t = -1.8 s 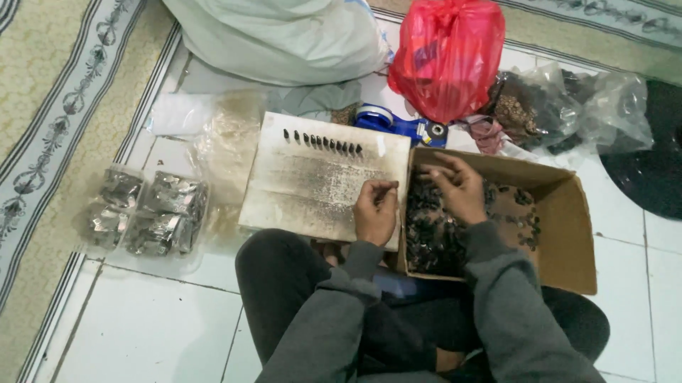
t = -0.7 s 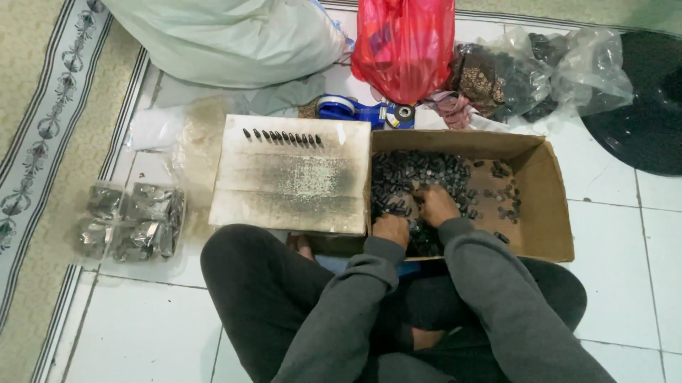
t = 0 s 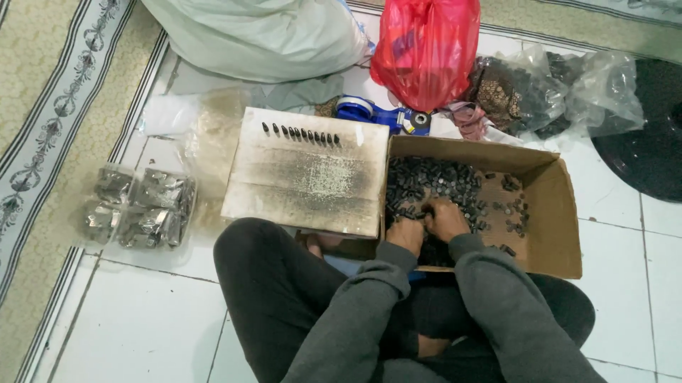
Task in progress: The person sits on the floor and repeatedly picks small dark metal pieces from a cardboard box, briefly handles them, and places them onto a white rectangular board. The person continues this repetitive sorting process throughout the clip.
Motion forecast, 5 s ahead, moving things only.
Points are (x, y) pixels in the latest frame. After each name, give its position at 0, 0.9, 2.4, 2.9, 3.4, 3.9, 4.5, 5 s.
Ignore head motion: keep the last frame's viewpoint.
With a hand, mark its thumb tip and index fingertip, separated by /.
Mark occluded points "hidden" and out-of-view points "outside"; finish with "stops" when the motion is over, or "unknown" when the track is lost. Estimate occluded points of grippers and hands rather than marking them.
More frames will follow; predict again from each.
small dark metal piece: hidden (402, 182) (369, 202) (370, 198) (376, 197) (374, 201) (381, 202) (381, 206)
left hand: (410, 232)/(412, 242) (406, 184)/(408, 181) (370, 206)/(359, 197) (371, 204)/(361, 195) (376, 202)/(366, 193) (373, 206)/(365, 199) (380, 205)/(373, 197) (380, 208)/(373, 202)
right hand: (426, 214)/(426, 206) (439, 189)/(444, 183) (374, 206)/(375, 200) (380, 206)/(383, 199) (382, 205)/(386, 198) (381, 208)/(385, 200) (384, 212)/(390, 203) (388, 211)/(388, 208)

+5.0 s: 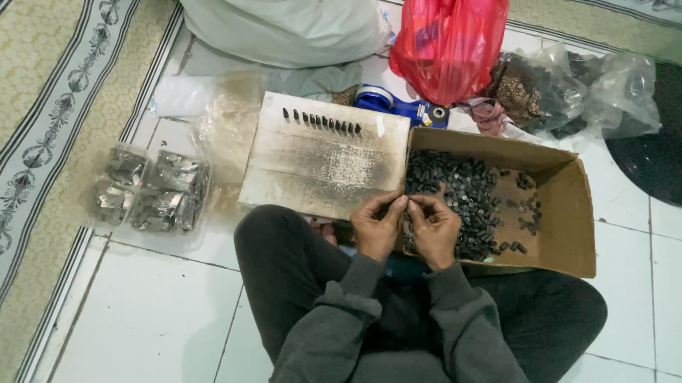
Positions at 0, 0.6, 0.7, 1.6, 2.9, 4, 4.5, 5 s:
small dark metal piece: (406, 196) (403, 195) (403, 195) (399, 198) (387, 152) (364, 129) stops
left hand: (407, 198)/(399, 191) (401, 197)/(394, 190) (402, 197)/(394, 192) (396, 197)/(391, 195) (386, 168)/(386, 159) (370, 151)/(373, 146) (400, 176)/(406, 170) (422, 206)/(416, 197)
right hand: (412, 202)/(412, 198) (412, 201)/(415, 198) (409, 203)/(412, 199) (402, 203)/(406, 200) (391, 159)/(391, 151) (369, 149)/(382, 122) (457, 157)/(461, 136) (452, 207)/(449, 202)

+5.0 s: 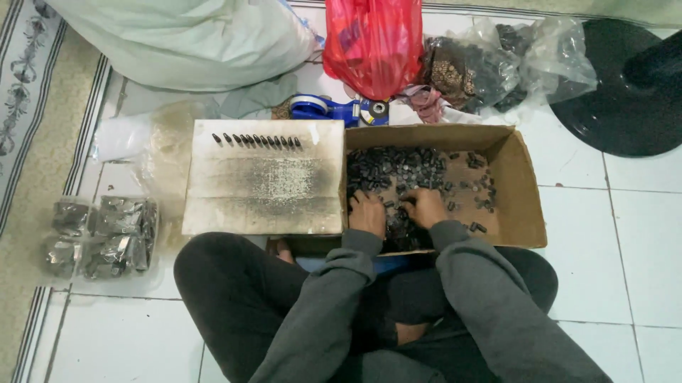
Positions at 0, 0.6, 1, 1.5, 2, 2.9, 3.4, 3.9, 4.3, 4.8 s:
small dark metal piece: hidden hidden hidden (391, 186) (362, 185) (345, 193) (344, 193) (329, 188) (237, 167) (215, 150)
left hand: (373, 207)/(366, 198) (369, 201)/(367, 201) (371, 208)/(370, 205) (387, 190)/(390, 190) (357, 188)/(357, 187) (342, 202)/(335, 196) (340, 199)/(335, 192) (320, 194)/(313, 186) (226, 182)/(213, 169) (212, 160)/(208, 154)
right hand: (405, 202)/(402, 197) (399, 208)/(400, 202) (397, 202)/(398, 199) (409, 190)/(410, 188) (378, 185)/(385, 178) (350, 203)/(350, 197) (351, 201)/(350, 189) (339, 193)/(338, 186) (243, 177)/(242, 164) (224, 163)/(226, 157)

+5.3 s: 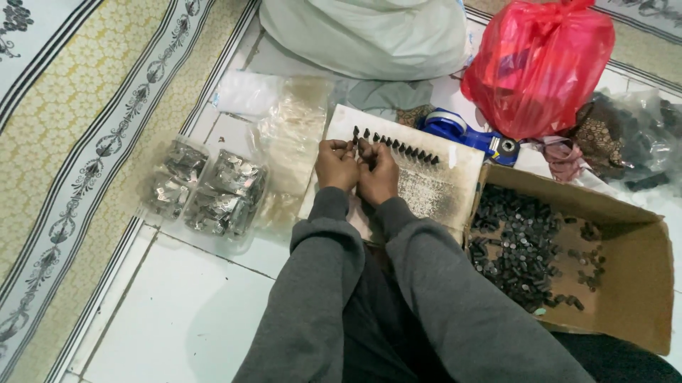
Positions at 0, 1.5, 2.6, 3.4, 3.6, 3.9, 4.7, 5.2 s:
small dark metal piece: hidden hidden (518, 243) (476, 233) (478, 235) (476, 241) (482, 251) (471, 234)
left hand: (348, 154)/(344, 146) (481, 255)/(477, 256) (519, 251)/(516, 237) (476, 240)/(469, 230) (479, 244)/(467, 234) (484, 249)/(472, 238) (489, 262)/(481, 248) (477, 246)/(467, 235)
right hand: (364, 161)/(365, 156) (502, 251)/(509, 253) (542, 247)/(544, 242) (492, 241)/(500, 234) (490, 245)/(497, 238) (484, 249)/(486, 244) (489, 259)/(491, 251) (478, 244)/(481, 234)

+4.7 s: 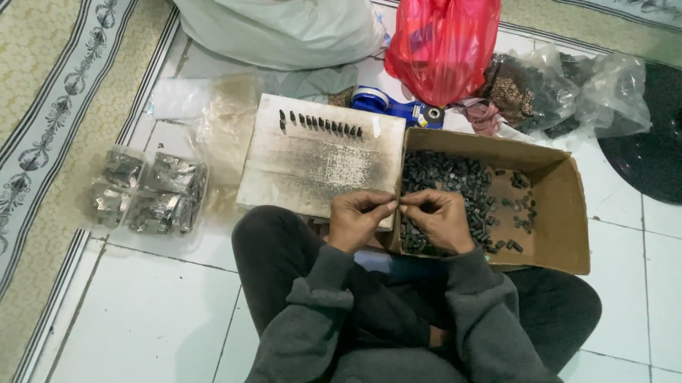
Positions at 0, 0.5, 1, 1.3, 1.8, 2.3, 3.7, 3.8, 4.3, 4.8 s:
small dark metal piece: (397, 200) (387, 187) (321, 152) (296, 131) (291, 127) stops
small dark metal piece: hidden hidden hidden hidden hidden hidden hidden hidden (426, 183) (407, 181)
left hand: (397, 205)/(389, 194) (386, 193)/(380, 186) (314, 166)/(305, 157) (295, 146)/(291, 143) (289, 139)/(285, 136) (315, 153)/(308, 147) (418, 208)/(420, 217) (426, 201)/(426, 196) (421, 186)/(421, 178) (400, 188)/(399, 179)
right hand: (402, 205)/(402, 197) (391, 194)/(393, 184) (328, 161)/(331, 145) (311, 143)/(312, 135) (312, 141)/(313, 136) (334, 158)/(338, 149) (443, 206)/(440, 199) (447, 203)/(446, 199) (442, 189)/(448, 184) (411, 186)/(416, 180)

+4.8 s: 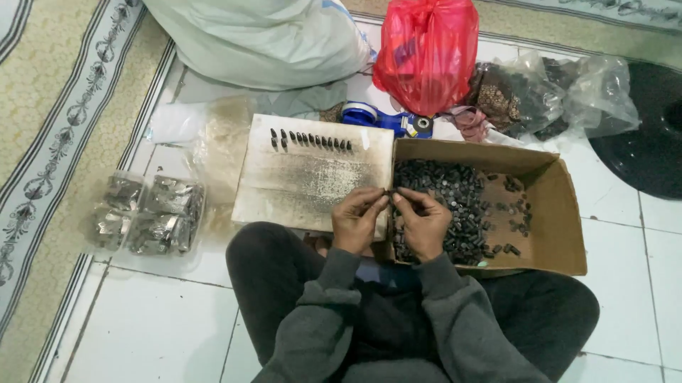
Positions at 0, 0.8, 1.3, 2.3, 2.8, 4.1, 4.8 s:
small dark metal piece: (390, 191) (391, 203) (391, 197) (291, 147) (287, 141) (295, 143) (295, 143)
left hand: (383, 198)/(381, 190) (389, 208)/(387, 198) (389, 202)/(385, 193) (290, 164)/(280, 162) (289, 155)/(283, 155) (411, 221)/(409, 225) (429, 206)/(424, 202)
right hand: (395, 196)/(400, 190) (396, 208)/(393, 201) (395, 202)/(394, 195) (304, 160)/(304, 148) (297, 154)/(296, 145) (431, 219)/(432, 215) (441, 208)/(442, 201)

